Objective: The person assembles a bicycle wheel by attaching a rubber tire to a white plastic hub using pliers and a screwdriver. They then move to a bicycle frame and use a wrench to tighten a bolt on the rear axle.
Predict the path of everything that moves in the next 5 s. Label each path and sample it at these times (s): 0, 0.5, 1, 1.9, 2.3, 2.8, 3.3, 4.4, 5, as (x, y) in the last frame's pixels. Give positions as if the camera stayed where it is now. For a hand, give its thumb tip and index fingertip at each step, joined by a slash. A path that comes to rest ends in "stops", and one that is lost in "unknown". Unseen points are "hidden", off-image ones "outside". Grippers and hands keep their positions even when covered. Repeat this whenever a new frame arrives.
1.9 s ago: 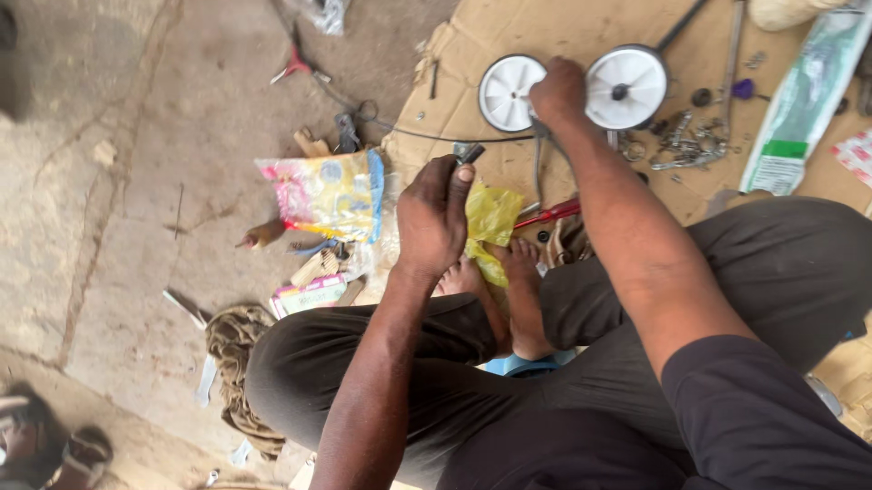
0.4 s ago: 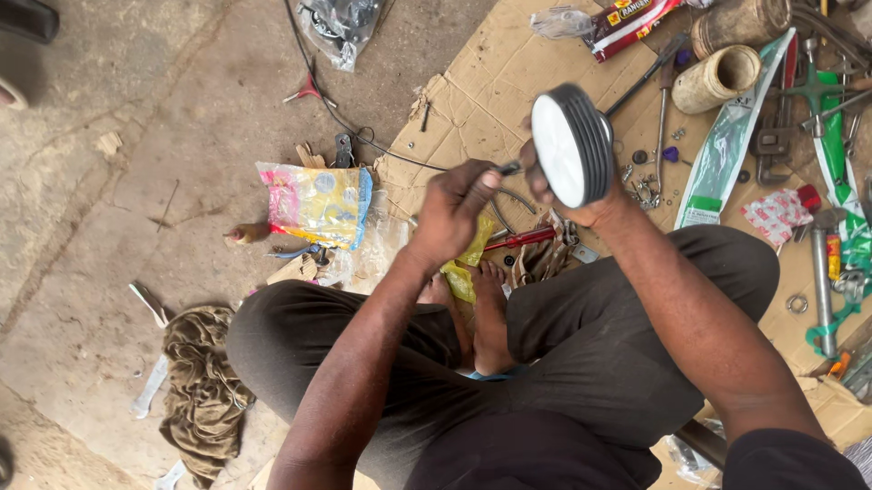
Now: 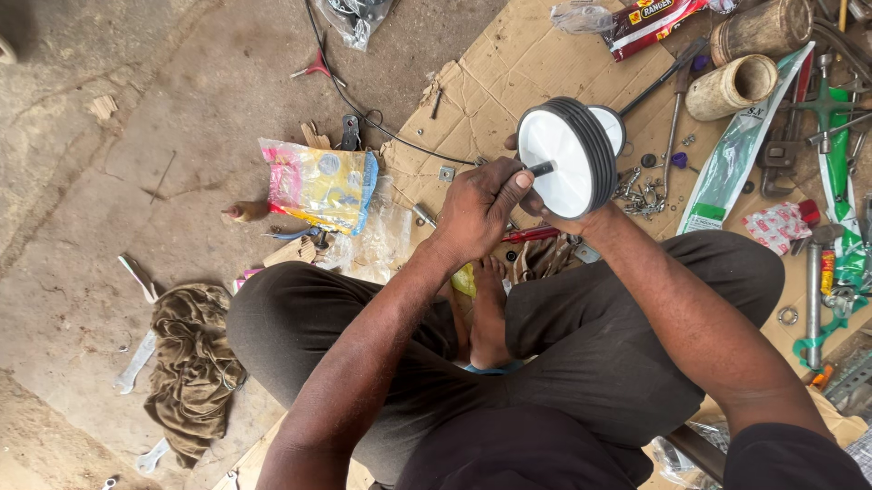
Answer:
white training wheel with black tire: (565, 158) (568, 167) (568, 166) (528, 168) (506, 188) (452, 133) (439, 139) (459, 150) (454, 153)
black metal axle bracket: (538, 170) (545, 179) (543, 177) (526, 186) (519, 189) (469, 134) (456, 138) (476, 153) (446, 225)
left hand: (529, 173)/(532, 183) (533, 183)/(535, 186) (528, 178)/(537, 189) (511, 173)/(506, 183) (488, 157)/(490, 174) (427, 114)/(430, 133) (416, 137)/(422, 124) (458, 169)/(425, 133) (462, 171)/(430, 138)
right hand: (564, 140)/(510, 150) (574, 141)/(518, 141) (569, 145)/(516, 145) (508, 175)/(517, 152) (520, 227)/(510, 114) (500, 191)/(489, 219) (467, 248)/(451, 243) (452, 212)/(448, 197) (495, 189)/(504, 189)

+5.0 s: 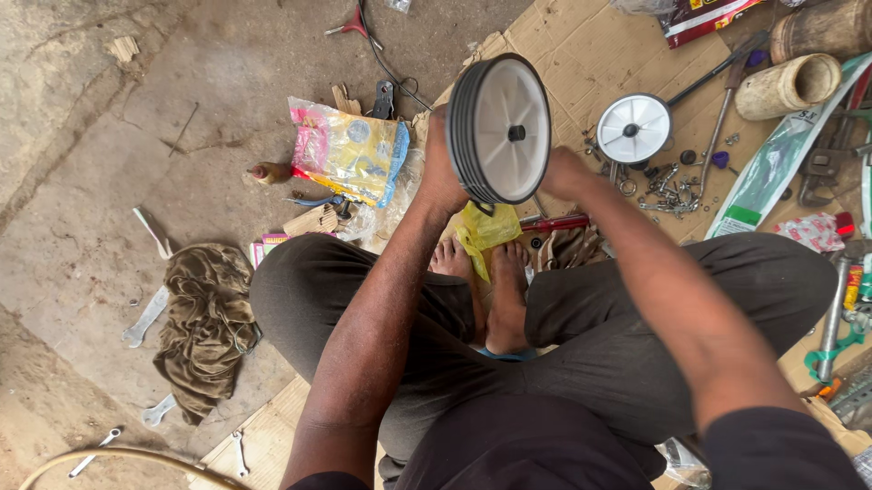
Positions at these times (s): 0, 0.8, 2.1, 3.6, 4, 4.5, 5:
white training wheel with black tire: (500, 129) (533, 160) (512, 145) (470, 124) (469, 124) (488, 137) (486, 137)
black metal axle bracket: (484, 206) (470, 252) (471, 212) (476, 192) (472, 195) stops
steel pliers: (555, 177) (555, 177) (555, 177) (551, 159) (550, 157) (535, 137) (528, 142)
small metal pin: hidden (555, 148) (528, 142) hidden hidden hidden hidden
left hand: (507, 149)/(477, 112) (535, 173)/(532, 171) (505, 114)/(508, 118) (468, 117)/(449, 87) (468, 105)/(444, 79) (464, 75)/(467, 91) (462, 76)/(468, 84)
right hand: (527, 173)/(535, 174) (567, 145)/(559, 142) (538, 136)/(535, 99) (543, 158)/(540, 159) (552, 206)/(558, 148) (579, 167)/(544, 138) (576, 167)/(537, 136)

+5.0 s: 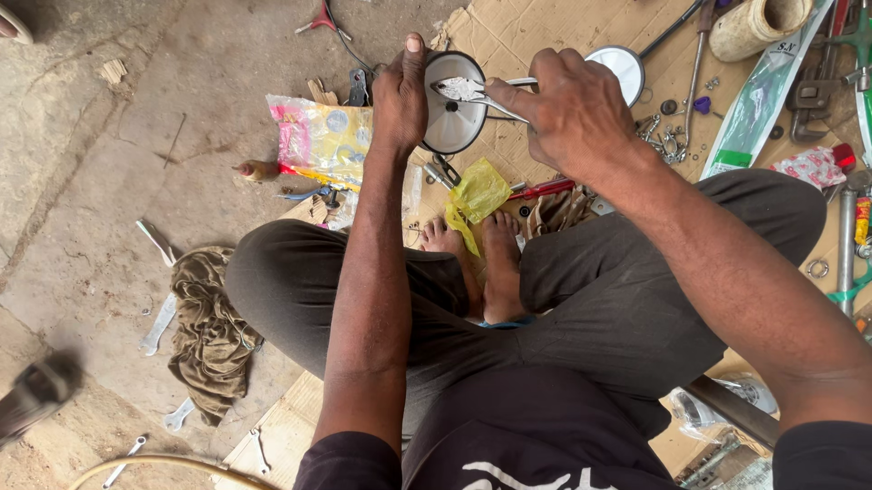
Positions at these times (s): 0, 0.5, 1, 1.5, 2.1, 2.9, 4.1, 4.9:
white training wheel with black tire: (451, 102) (445, 101) (453, 95) (455, 95) (461, 112) (452, 116) (494, 127) (515, 130)
black metal axle bracket: (446, 169) (447, 168) (445, 167) (443, 168) (441, 184) (450, 181) (453, 184) (464, 192)
steel pliers: (484, 94) (515, 122) (502, 100) (498, 101) (497, 148) (492, 175) (568, 117) (596, 89)
left hand: (414, 40)/(429, 54) (438, 92)/(423, 53) (449, 91)/(428, 53) (449, 89)/(428, 51) (454, 103)/(431, 70) (452, 111)/(440, 83) (487, 123)/(485, 101) (495, 109)/(503, 122)
right hand: (540, 118)/(496, 90) (541, 158)/(528, 112) (560, 108)/(532, 65) (556, 107)/(542, 67) (516, 167)/(516, 192) (505, 196)/(489, 197) (562, 159)/(580, 138) (573, 99)/(571, 111)

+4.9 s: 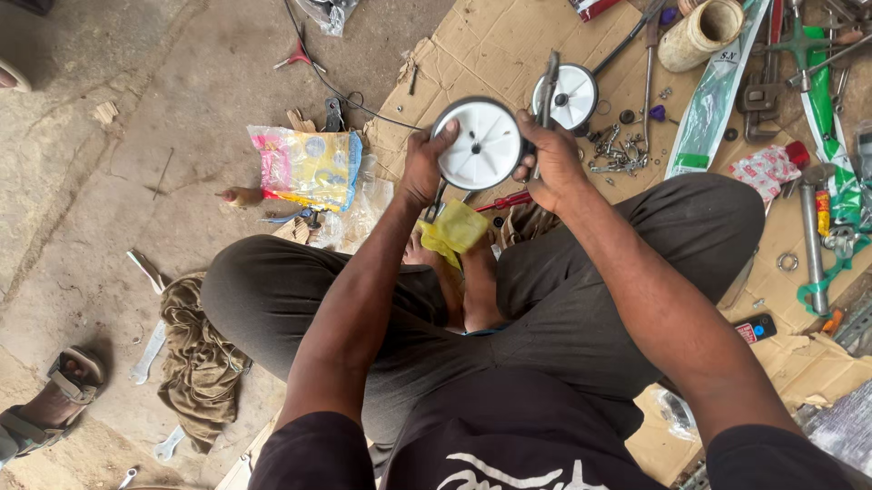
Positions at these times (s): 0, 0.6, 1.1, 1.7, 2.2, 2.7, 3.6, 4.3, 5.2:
white training wheel with black tire: (477, 144) (458, 119) (441, 116) (448, 104) (455, 111) (461, 129) (458, 126) (470, 143) (452, 107)
black metal axle bracket: (435, 206) hidden hidden hidden hidden hidden hidden (346, 235) hidden
steel pliers: (545, 102) (598, 131) (512, 102) (486, 111) (490, 118) (493, 129) (498, 126) (503, 146) (579, 138)
left hand: (457, 126)/(468, 138) (416, 89)/(440, 111) (406, 83)/(428, 111) (426, 86)/(442, 100) (435, 92)/(450, 105) (440, 95)/(454, 122) (442, 90)/(456, 120) (466, 115)/(470, 138) (405, 82)/(433, 106)
right hand: (525, 113)/(525, 123) (575, 119)/(554, 115) (539, 143)/(518, 66) (527, 136)/(500, 73) (528, 128)/(504, 76) (539, 138)/(501, 81) (540, 135)/(504, 84) (544, 141)/(526, 119) (568, 112)/(557, 98)

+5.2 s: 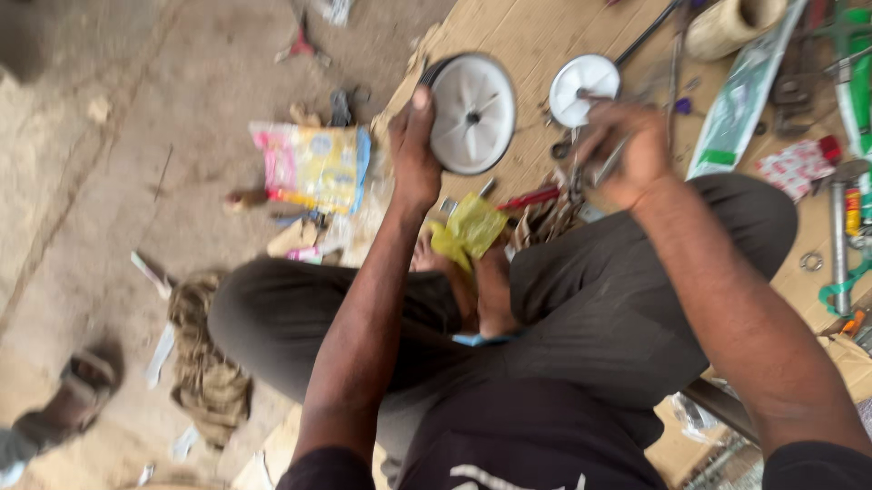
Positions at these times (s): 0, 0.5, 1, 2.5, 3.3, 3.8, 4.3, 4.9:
white training wheel with black tire: (470, 114) (478, 118) (488, 123) (481, 125) (494, 136) (488, 128) (493, 137) (451, 103)
black metal axle bracket: hidden hidden hidden hidden hidden (460, 259) (450, 274) hidden
steel pliers: (604, 143) (524, 127) (522, 129) (532, 133) (524, 142) (523, 137) (525, 142) (611, 123)
left hand: (420, 90)/(450, 112) (440, 98)/(467, 114) (445, 104)/(474, 119) (439, 117)/(465, 125) (472, 132)/(486, 133) (449, 124)/(473, 121) (456, 121)/(481, 132) (416, 96)/(433, 111)
right hand: (594, 116)/(580, 99) (549, 154)/(537, 84) (545, 150)/(533, 87) (556, 160)/(539, 104) (539, 165)/(542, 100) (557, 147)/(540, 92) (557, 149)/(543, 97) (569, 142)/(560, 126)

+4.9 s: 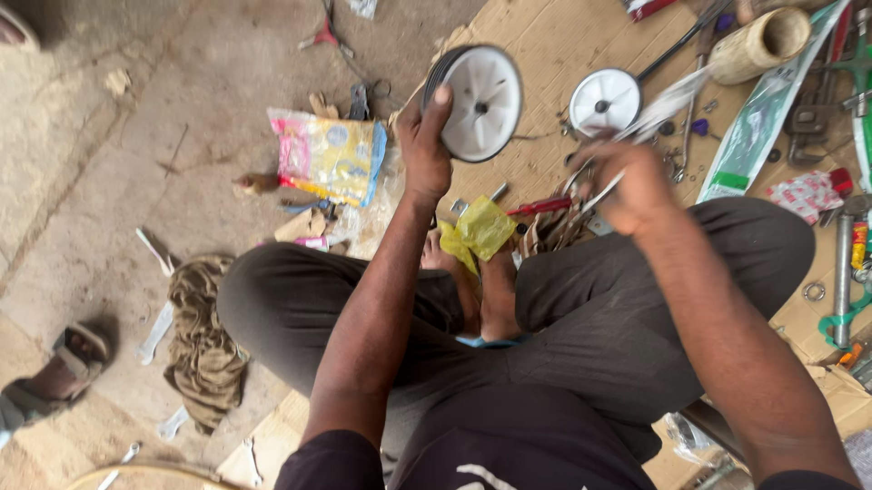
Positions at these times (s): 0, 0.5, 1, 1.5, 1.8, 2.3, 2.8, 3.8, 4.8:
white training wheel with black tire: (476, 103) (470, 111) (510, 130) (525, 151) (528, 154) (528, 158) (531, 157) (536, 162) (463, 123)
steel pliers: (634, 136) (535, 177) (520, 186) (530, 203) (533, 210) (526, 213) (531, 211) (534, 218) (527, 130)
left hand: (442, 93)/(456, 110) (444, 127)/(445, 115) (482, 144)/(484, 134) (495, 164)/(498, 149) (503, 169)/(500, 158) (503, 170)/(499, 162) (504, 170)/(506, 159) (512, 172)/(509, 163) (456, 104)/(447, 111)
right hand: (591, 152)/(581, 136) (528, 224)/(509, 184) (531, 239)/(501, 202) (545, 242)/(508, 216) (541, 247)/(506, 217) (537, 257)/(501, 214) (541, 257)/(507, 215) (549, 249)/(507, 218) (530, 205)/(538, 201)

